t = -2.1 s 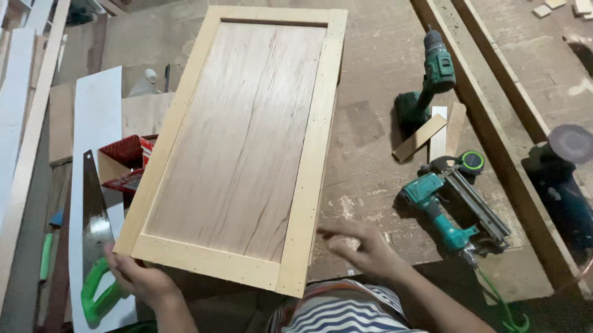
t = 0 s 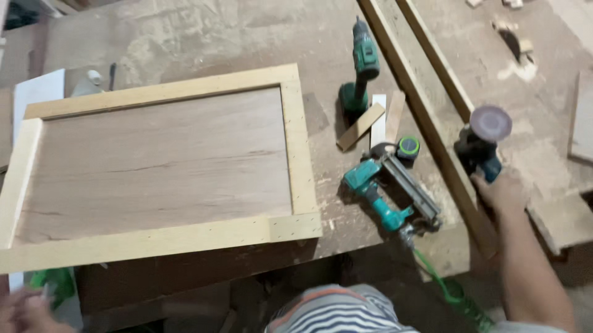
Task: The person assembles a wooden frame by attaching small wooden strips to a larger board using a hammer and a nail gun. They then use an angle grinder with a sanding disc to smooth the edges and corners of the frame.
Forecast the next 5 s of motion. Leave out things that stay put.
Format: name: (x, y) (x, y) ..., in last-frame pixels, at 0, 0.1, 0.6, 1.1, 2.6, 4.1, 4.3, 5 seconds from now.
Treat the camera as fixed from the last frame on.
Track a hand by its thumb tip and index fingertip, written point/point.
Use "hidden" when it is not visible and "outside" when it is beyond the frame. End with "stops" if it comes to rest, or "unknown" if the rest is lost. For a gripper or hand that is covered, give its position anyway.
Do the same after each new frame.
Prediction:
plywood box with pale wooden frame: (159, 166) (159, 166) (159, 166) (159, 166) (159, 166) (180, 156) stops
dark blue angle grinder with sanding disc: (483, 153) (485, 151) (543, 228) outside (420, 285) (400, 265) stops
left hand: (37, 297)/(44, 289) (90, 294)/(85, 285) (308, 284)/(311, 279) outside (312, 289)/(302, 272) (243, 201)/(234, 220) stops
right hand: (472, 174)/(502, 175) (473, 174)/(502, 173) (550, 260)/(511, 232) outside (388, 261)/(387, 238) (363, 255)/(367, 223) stops

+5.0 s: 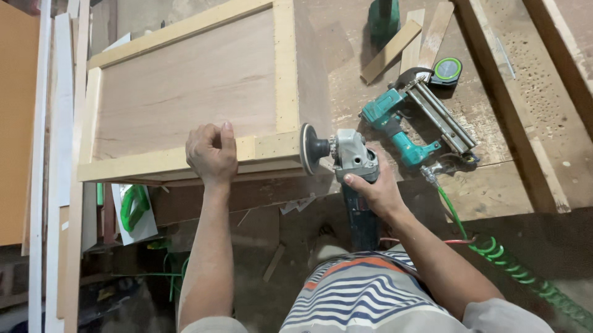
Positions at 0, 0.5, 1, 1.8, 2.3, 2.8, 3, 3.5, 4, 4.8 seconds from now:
plywood box with pale wooden frame: (195, 91) (195, 92) (198, 92) (213, 128) (210, 123) (209, 122) (210, 122) (223, 123) (222, 116) (216, 117)
dark blue angle grinder with sanding disc: (356, 176) (352, 137) (375, 184) (335, 316) (296, 313) (287, 314) (296, 305) (313, 286) (320, 275) (311, 284)
left hand: (229, 124)/(225, 141) (231, 125)/(225, 140) (249, 137)/(238, 138) (215, 213)/(214, 212) (208, 193)/(208, 169) (214, 192)/(207, 155) (216, 196)/(210, 158) (215, 199)/(212, 162) (216, 193)/(210, 158) (220, 196)/(211, 159)
right hand: (344, 178)/(357, 151) (327, 137)/(342, 115) (367, 179)/(382, 158) (320, 308)/(343, 290) (293, 305)/(310, 286) (277, 308)/(301, 284) (286, 301)/(308, 280) (311, 277)/(331, 263) (315, 267)/(332, 251) (300, 276)/(322, 263)

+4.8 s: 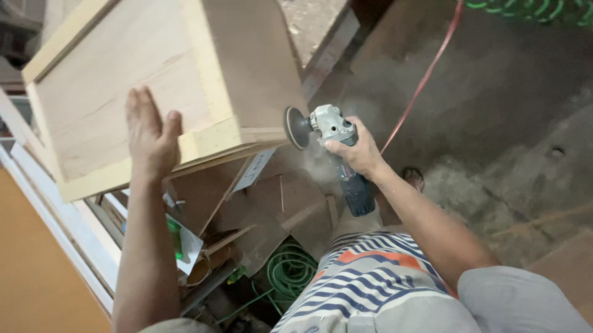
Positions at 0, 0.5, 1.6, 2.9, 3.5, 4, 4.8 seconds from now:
plywood box with pale wooden frame: (153, 88) (135, 86) (155, 87) (150, 74) (152, 83) (156, 86) (145, 85)
dark blue angle grinder with sanding disc: (340, 150) (316, 133) (301, 97) outside outside outside (284, 49)
left hand: (179, 115)/(145, 88) (180, 115)/(146, 91) outside outside outside outside outside
right hand: (321, 145)/(338, 127) (295, 144)/(307, 103) (286, 117)/(292, 69) outside outside (242, 2)/outside (264, 54)/(272, 22)

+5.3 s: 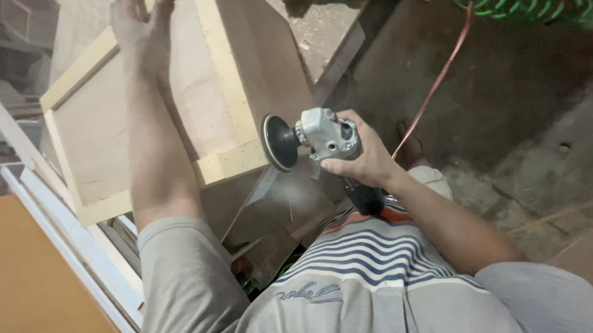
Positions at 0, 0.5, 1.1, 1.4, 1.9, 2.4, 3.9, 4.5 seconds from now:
plywood box with pale wooden frame: (176, 102) (184, 101) (187, 99) (169, 109) (154, 130) (173, 169) (192, 221) (178, 207)
dark blue angle grinder with sanding disc: (339, 153) (367, 167) (370, 167) (408, 156) (506, 66) (473, 65) (355, 163) (331, 190)
left hand: outside (160, 2)/outside (156, 2)/outside (243, 27)/(197, 59) (267, 84)/(227, 65) (273, 230)/(246, 202) (202, 251)/(214, 252) (203, 247)/(212, 252)
right hand: (324, 165)/(329, 126) (352, 160)/(358, 141) (357, 157)/(364, 143) (392, 146)/(397, 145) (473, 72)/(515, 4) (457, 75)/(453, 30) (341, 160)/(334, 142) (320, 199)/(310, 162)

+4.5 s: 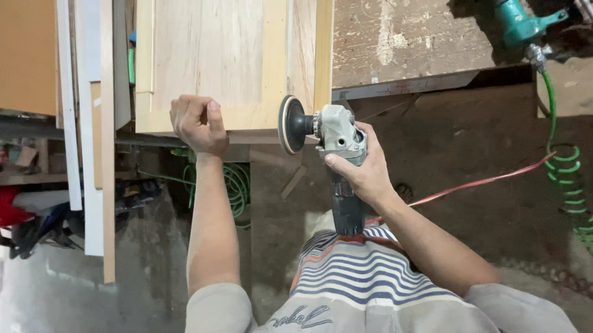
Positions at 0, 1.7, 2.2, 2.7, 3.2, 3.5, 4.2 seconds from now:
plywood box with pale wooden frame: (227, 51) (221, 68) (201, 76) (239, 52) (189, 84) (174, 96) (185, 41)
dark blue angle grinder with sanding disc: (341, 162) (455, 189) (490, 185) (450, 200) (411, 214) (395, 224) (439, 202)
left hand: (216, 101)/(216, 111) outside (203, 84)/(158, 84) (208, 146)/(210, 140) (163, 141)/(159, 135) (158, 150)/(154, 139) (191, 102)/(123, 120)
right hand: (329, 160)/(347, 128) (453, 173)/(459, 163) (491, 166)/(503, 157) (446, 182)/(459, 172) (412, 230)/(410, 199) (394, 229)/(397, 209) (437, 189)/(455, 176)

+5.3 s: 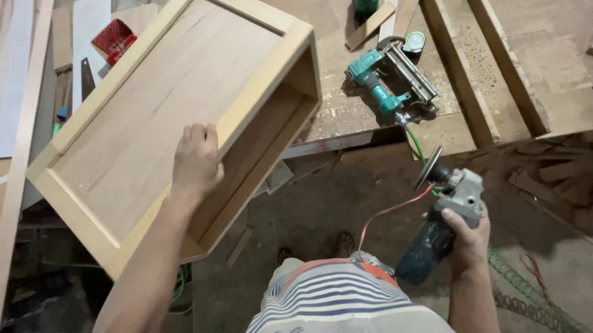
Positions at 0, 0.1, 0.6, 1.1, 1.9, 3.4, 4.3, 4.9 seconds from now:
plywood box with pale wooden frame: (176, 125) (179, 132) (192, 96) (189, 82) (212, 101) (197, 96) (156, 82) (203, 78)
dark blue angle grinder with sanding disc: (447, 220) (451, 215) (464, 213) (417, 220) (434, 231) (416, 235) (417, 228) (478, 137)
left hand: (207, 158)/(211, 131) (199, 169)/(212, 143) (166, 152)/(176, 147) (161, 121)/(156, 102) (254, 169)/(236, 140) (314, 77)/(285, 83) (294, 62)/(298, 72) (298, 104)/(318, 89)
right hand: (444, 212)/(460, 198) (451, 206)/(466, 189) (467, 203)/(479, 190) (415, 212)/(422, 198) (411, 225)/(440, 202) (408, 229)/(437, 212) (437, 228)/(418, 211) (497, 124)/(476, 119)

